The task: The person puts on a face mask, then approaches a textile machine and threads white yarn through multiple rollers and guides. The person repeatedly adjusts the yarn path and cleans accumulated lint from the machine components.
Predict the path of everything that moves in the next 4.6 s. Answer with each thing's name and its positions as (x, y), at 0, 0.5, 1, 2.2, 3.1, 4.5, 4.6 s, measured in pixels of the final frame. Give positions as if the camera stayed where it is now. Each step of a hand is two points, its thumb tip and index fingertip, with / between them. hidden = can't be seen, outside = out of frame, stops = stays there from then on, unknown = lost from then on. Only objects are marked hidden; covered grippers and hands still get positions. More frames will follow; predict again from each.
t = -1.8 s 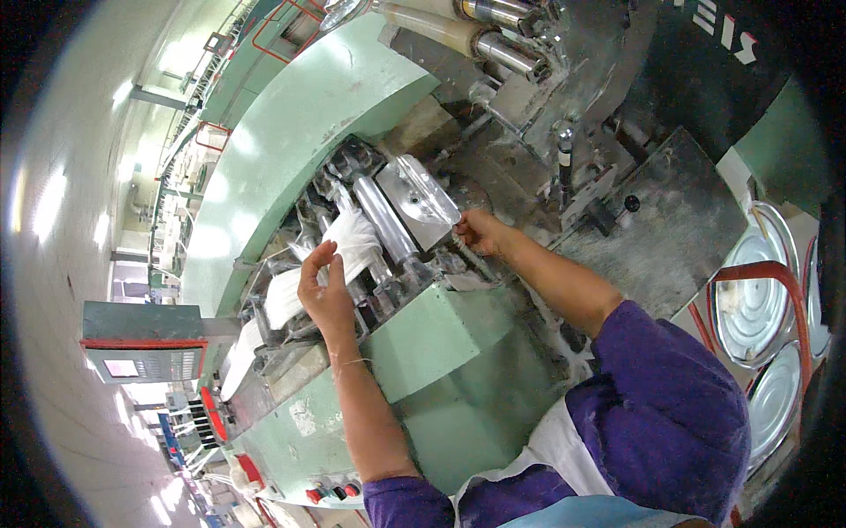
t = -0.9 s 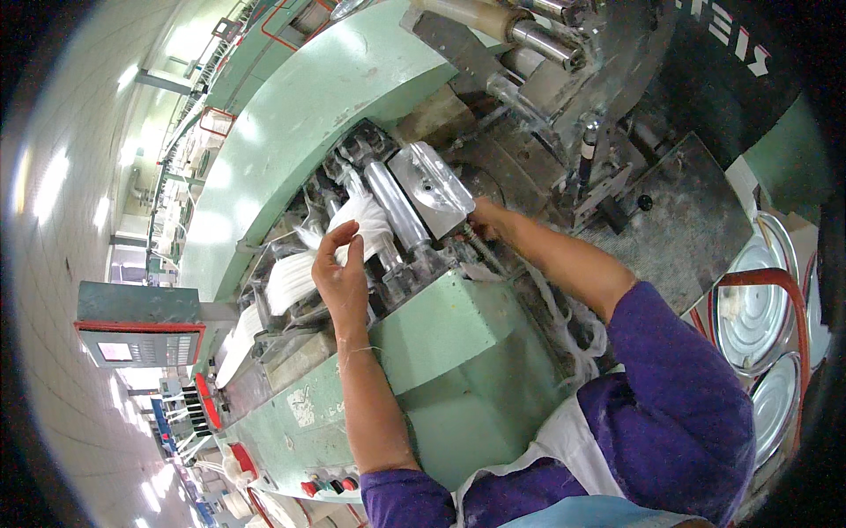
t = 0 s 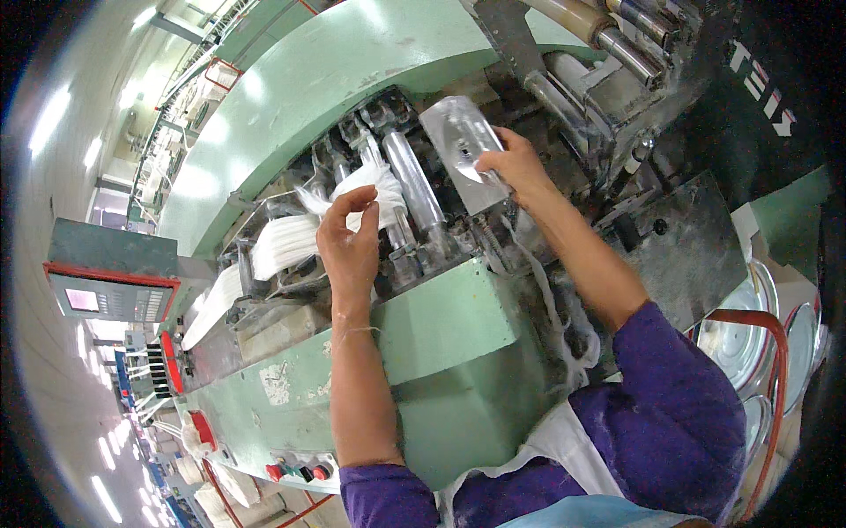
shiny metal guide plate: (467, 153) (521, 157) (540, 157) (540, 157) (540, 157) hidden hidden
dark hinged metal bracket: hidden (457, 177) (455, 177) (466, 146) (458, 145) stops
white fibre strand: hidden hidden hidden (443, 196) hidden (563, 205) (493, 170)
right hand: (480, 165)/(476, 135) (518, 186)/(537, 149) (468, 186)/(482, 183) (482, 178)/(501, 153) (445, 175)/(446, 172) (505, 171)/(503, 177) (476, 182)/(477, 175)

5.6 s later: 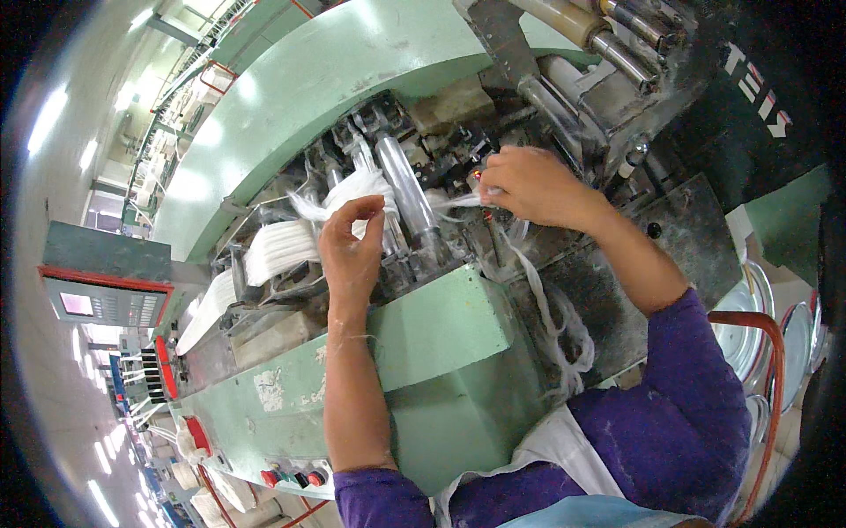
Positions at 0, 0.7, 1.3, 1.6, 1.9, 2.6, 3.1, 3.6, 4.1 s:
left hand: (377, 215)/(377, 203) (390, 201)/(388, 190) (404, 209)/(404, 197) (447, 452)/(450, 449) (484, 523)/(477, 507) (460, 517)/(460, 512) (448, 514)/(443, 505) (451, 521)/(446, 511) (456, 522)/(450, 514)
right hand: (490, 203)/(493, 194) (473, 186)/(473, 185) (643, 300)/(638, 288) (621, 367)/(605, 354) (484, 518)/(479, 512) (461, 525)/(456, 521) (452, 507)/(453, 499) (455, 499)/(456, 494) (459, 527)/(455, 520)

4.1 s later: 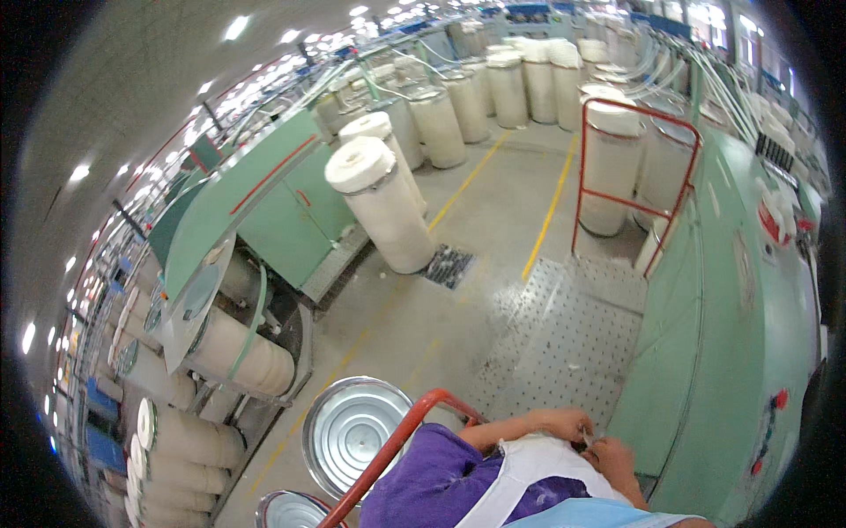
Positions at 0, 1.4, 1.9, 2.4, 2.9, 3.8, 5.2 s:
left hand: (579, 444)/(585, 437) outside unknown
right hand: (584, 458)/(591, 458) outside unknown

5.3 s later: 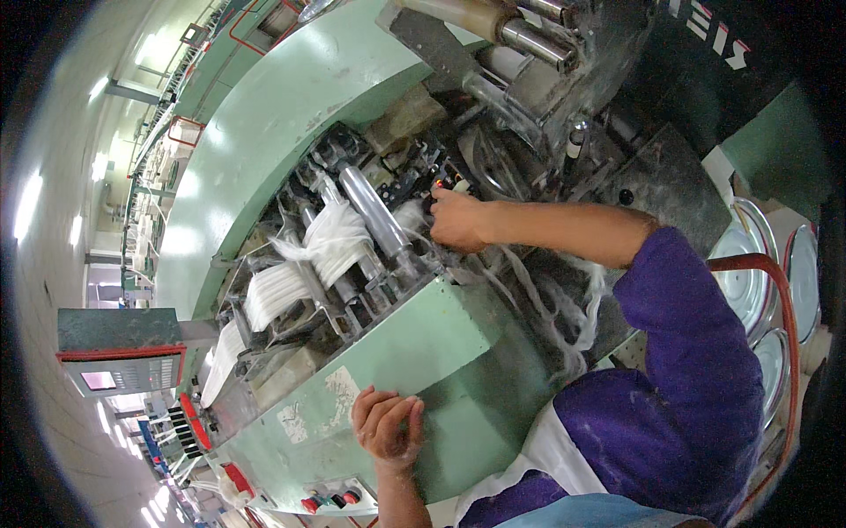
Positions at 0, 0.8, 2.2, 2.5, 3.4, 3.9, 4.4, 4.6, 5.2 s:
right hand: (450, 233)/(450, 229) (437, 223)/(440, 222) (445, 231)/(448, 231) (427, 232)/(430, 228) (436, 227)/(440, 225) (440, 234)/(445, 231) (420, 236)/(423, 233) (427, 236)/(424, 230) (428, 208)/(431, 203)

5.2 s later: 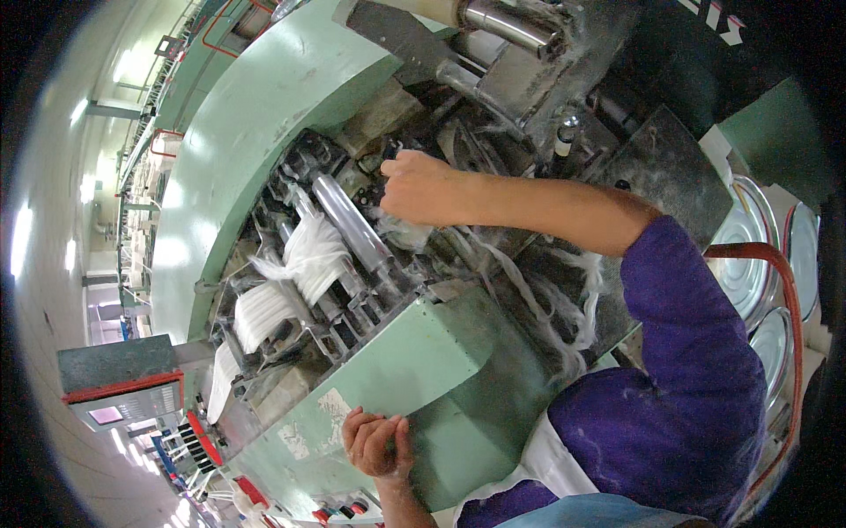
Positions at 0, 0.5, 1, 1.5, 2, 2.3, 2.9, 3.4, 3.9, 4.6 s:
right hand: (408, 213)/(412, 206) (386, 211)/(384, 206) (404, 214)/(405, 209) (383, 211)/(386, 207) (395, 190)/(396, 189) (399, 196)/(401, 190) (392, 206)/(392, 201) (392, 194)/(391, 194) (383, 199)/(392, 199) (406, 218)/(406, 212)

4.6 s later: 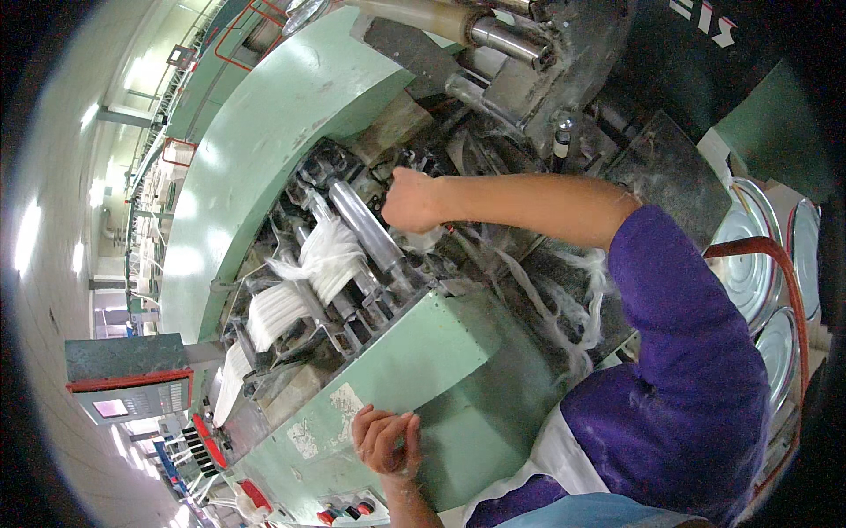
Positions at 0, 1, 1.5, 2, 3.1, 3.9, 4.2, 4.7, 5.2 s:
thin metal pick: hidden hidden hidden hidden (405, 384) (381, 394) (373, 398) (380, 400) (397, 400)
left hand: (415, 414)/(408, 419) (413, 415)/(407, 420) (412, 415)/(408, 420) (410, 413)/(405, 418) (376, 402)/(379, 394) (438, 416)/(439, 387) (385, 395)/(393, 378) (399, 391)/(407, 378) (413, 391)/(420, 380)
right hand: (417, 224)/(417, 218) (396, 206)/(404, 204) (396, 204)/(404, 205) (424, 233)/(425, 227) (436, 366)/(426, 363) (447, 387)/(435, 376) (474, 209)/(465, 216) (438, 224)/(433, 237) (402, 221)/(402, 232)

